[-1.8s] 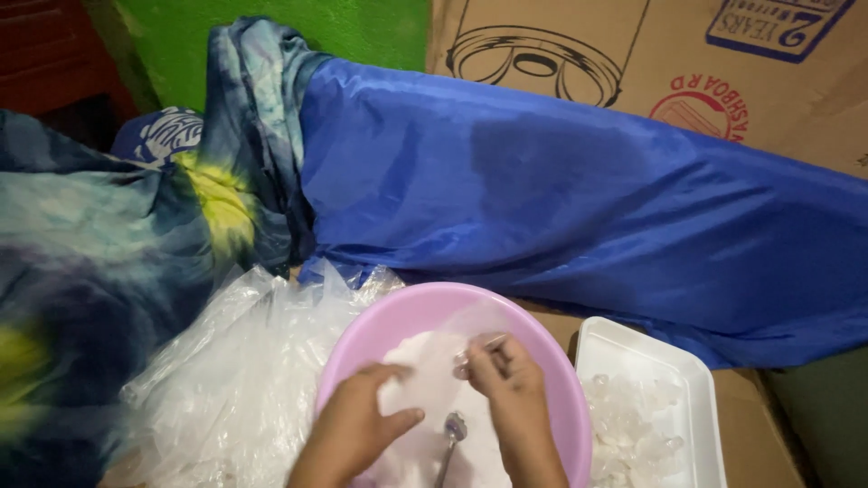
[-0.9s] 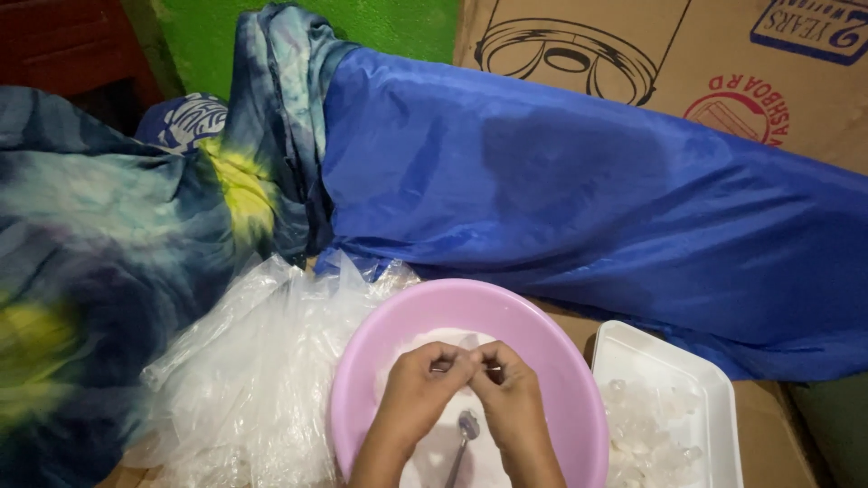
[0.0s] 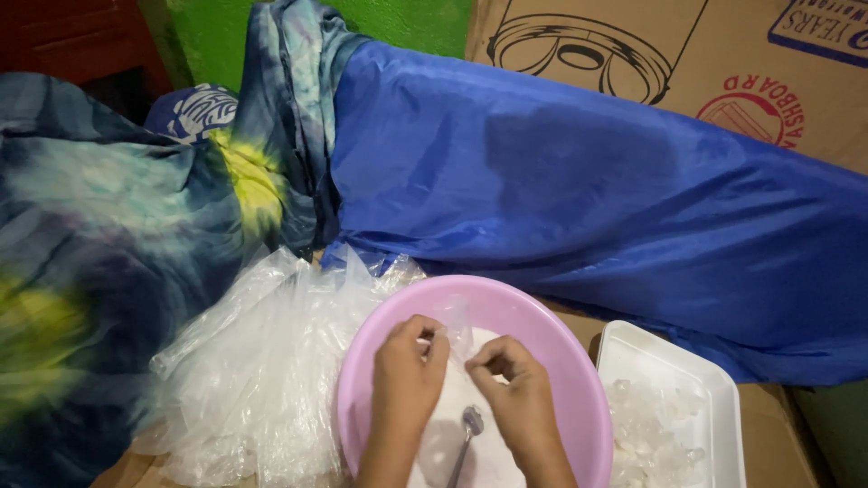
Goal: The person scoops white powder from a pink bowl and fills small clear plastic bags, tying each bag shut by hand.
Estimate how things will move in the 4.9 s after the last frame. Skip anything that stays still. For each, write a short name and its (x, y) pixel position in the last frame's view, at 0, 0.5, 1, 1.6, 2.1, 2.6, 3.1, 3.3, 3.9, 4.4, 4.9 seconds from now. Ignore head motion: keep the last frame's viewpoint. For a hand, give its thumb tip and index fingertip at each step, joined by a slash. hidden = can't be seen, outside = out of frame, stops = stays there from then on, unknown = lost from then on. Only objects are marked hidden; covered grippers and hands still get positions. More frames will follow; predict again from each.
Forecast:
metal spoon: (464, 446) (460, 454) (485, 416) (543, 429) (512, 396) (488, 424) (491, 427) (525, 385) (511, 364) (575, 348) (473, 442)
small clear plastic bag: (456, 336) (413, 312) (392, 303) (393, 304) (402, 309) (404, 309) (414, 324) (408, 343) (451, 368) (466, 357) (463, 344)
left hand: (438, 338)/(443, 334) (401, 320)/(405, 311) (377, 301)/(370, 293) (377, 303)/(372, 297) (385, 307)/(381, 300) (395, 311)/(386, 299) (411, 322)/(402, 312) (416, 349)/(422, 349) (458, 373)/(471, 363) (445, 351)/(454, 341) (443, 335)/(450, 323)
right hand: (471, 367)/(477, 366) (488, 445)/(458, 427) (503, 401)/(486, 400) (553, 436)/(550, 433) (546, 389)/(525, 394) (521, 408)/(505, 413) (527, 404)/(513, 414) (569, 360)/(550, 368) (533, 346)/(520, 357) (627, 330)/(593, 346) (486, 400)/(478, 425)

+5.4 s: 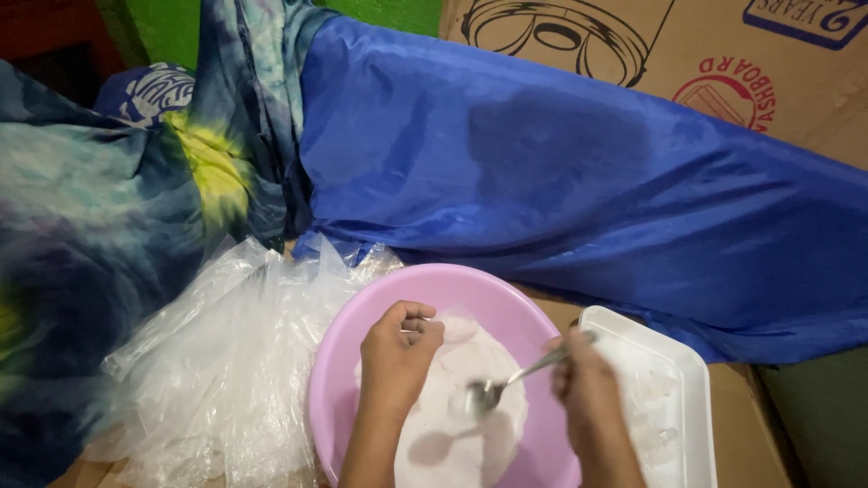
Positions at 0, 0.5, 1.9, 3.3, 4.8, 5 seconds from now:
metal spoon: (526, 370) (529, 328) (452, 463) stops
small clear plastic bag: (449, 329) (454, 340) (492, 362) (483, 345) (485, 318) (484, 321)
left hand: (434, 329)/(436, 318) (444, 336)/(445, 323) (469, 389)/(471, 393) (473, 339)/(466, 316) (482, 329)/(490, 333) (490, 333)/(488, 340)
right hand: (574, 331)/(547, 349) (572, 324)/(544, 328) (485, 347)/(460, 362) (481, 342)/(497, 322) (494, 332)/(484, 332) (497, 332)/(486, 333)

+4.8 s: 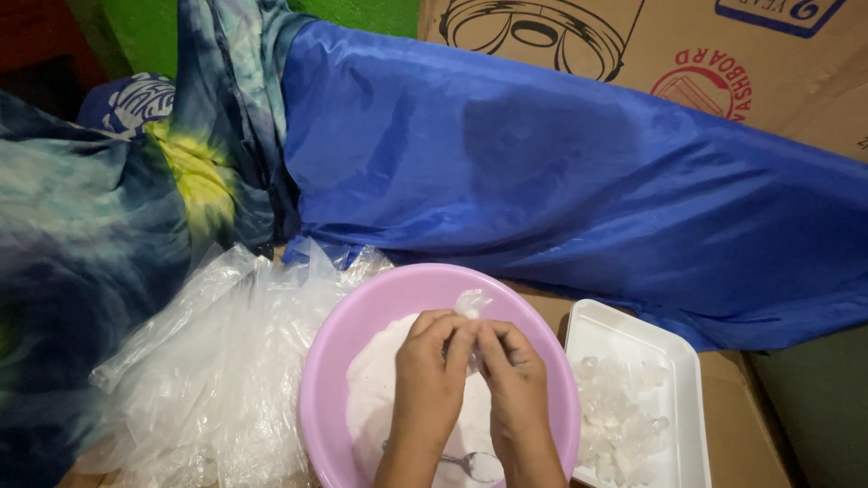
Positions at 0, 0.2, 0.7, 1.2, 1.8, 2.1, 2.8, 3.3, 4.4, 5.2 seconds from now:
small clear plastic bag: (472, 316) (471, 319) (567, 333) hidden hidden hidden hidden hidden hidden hidden
small clear plastic bag: hidden hidden hidden hidden (176, 311) (183, 302) (438, 359) (438, 344) (437, 328) (428, 333)
left hand: (469, 327)/(478, 331) (476, 331)/(475, 338) (458, 346)/(457, 358) (402, 342)/(402, 353) (118, 365)/(134, 355) (140, 342)/(154, 322) (429, 338)/(431, 335) (429, 344)/(424, 321) (408, 331)/(415, 319) (422, 336)/(427, 330)
right hand: (482, 330)/(472, 330) (485, 330)/(474, 330) (596, 327)/(593, 317) (603, 340)/(602, 342) (593, 332)/(593, 331) (587, 330)/(587, 327) (446, 365)/(455, 351) (449, 350)/(462, 337) (451, 339)/(457, 329) (429, 333)/(436, 329)

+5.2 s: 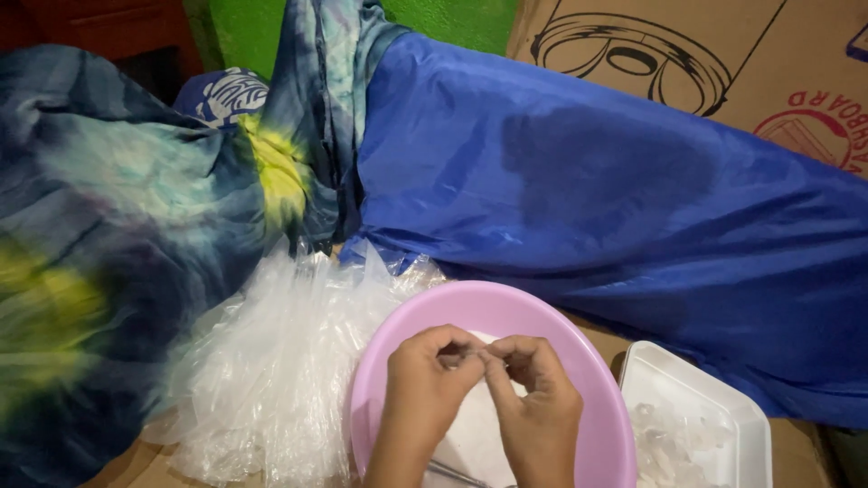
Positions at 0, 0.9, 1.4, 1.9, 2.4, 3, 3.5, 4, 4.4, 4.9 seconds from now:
metal spoon: (475, 481) (475, 481) (519, 435) (553, 400) (501, 417) (619, 397) (581, 392) (560, 387) (561, 385) (540, 424)
small clear plastic bag: (481, 355) (443, 336) (422, 315) (440, 327) (435, 321) (475, 363) (484, 386) (486, 385) (488, 384) (461, 351)
left hand: (481, 359)/(485, 354) (442, 342)/(440, 331) (415, 310)/(409, 302) (430, 320)/(431, 309) (427, 318)/(425, 310) (459, 367)/(473, 357) (461, 392)/(485, 364) (490, 391)/(494, 371) (500, 385)/(497, 370) (467, 365)/(471, 344)
right hand: (487, 357)/(495, 354) (460, 425)/(454, 412) (483, 420)/(484, 429) (570, 398)/(557, 395) (535, 435)/(523, 422) (670, 386)/(625, 385) (617, 376)/(582, 376) (554, 365)/(545, 369) (573, 365)/(555, 368) (567, 389)/(550, 401)

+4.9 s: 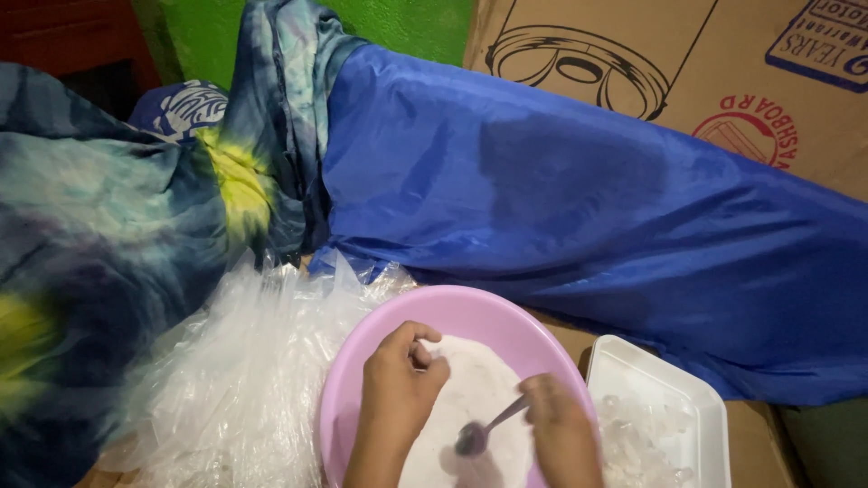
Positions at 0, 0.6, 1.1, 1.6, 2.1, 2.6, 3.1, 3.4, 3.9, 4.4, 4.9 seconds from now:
metal spoon: (500, 418) (473, 412) (500, 392) (528, 378) (516, 371) (558, 362) (475, 479) outside stops
small clear plastic bag: (430, 354) (406, 341) (405, 351) (460, 379) (472, 383) (473, 375) (465, 361) (505, 402) (504, 396) (484, 382) (486, 408)
left hand: (435, 367)/(438, 346) (414, 353)/(418, 333) (410, 359)/(415, 332) (451, 387)/(485, 344) (467, 387)/(508, 350) (470, 378)/(499, 339) (477, 376)/(475, 345) (482, 422)/(480, 375) (453, 420)/(465, 429) (442, 367)/(458, 358) (470, 390)/(480, 396)
right hand: (533, 385)/(518, 397) (523, 404)/(506, 402) (567, 387)/(549, 381) (605, 360)/(573, 364) (526, 362)/(518, 361) (583, 360)/(559, 359) (483, 442)/(473, 453) (499, 431)/(479, 412) (554, 360)/(526, 353) (532, 396)/(509, 389) (492, 381)/(494, 387)

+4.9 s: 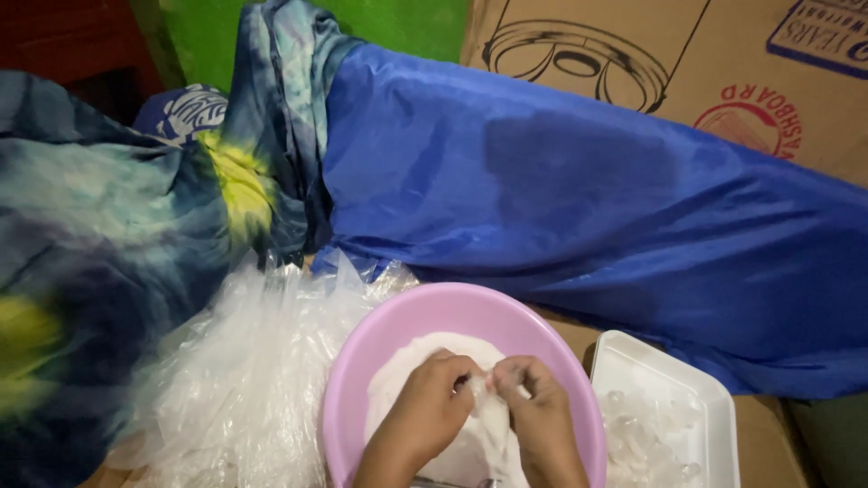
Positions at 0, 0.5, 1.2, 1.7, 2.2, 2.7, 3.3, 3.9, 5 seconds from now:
small clear plastic bag: (488, 403) (471, 350) (509, 359) (484, 341) (492, 367) hidden hidden hidden hidden
left hand: (471, 385)/(482, 391) (459, 344)/(461, 329) (510, 370)/(509, 381) (480, 353)/(486, 356) (480, 352)/(486, 371) (477, 366)/(474, 372) (476, 378)/(478, 380) (455, 381)/(456, 371) (316, 341)/(312, 363)
right hand: (494, 376)/(496, 382) (464, 375)/(484, 353) (517, 368)/(519, 361) (493, 357)/(489, 360) (506, 359)/(509, 350) (695, 408)/(685, 414) (506, 349)/(506, 332) (440, 333)/(437, 322) (408, 453)/(411, 460)

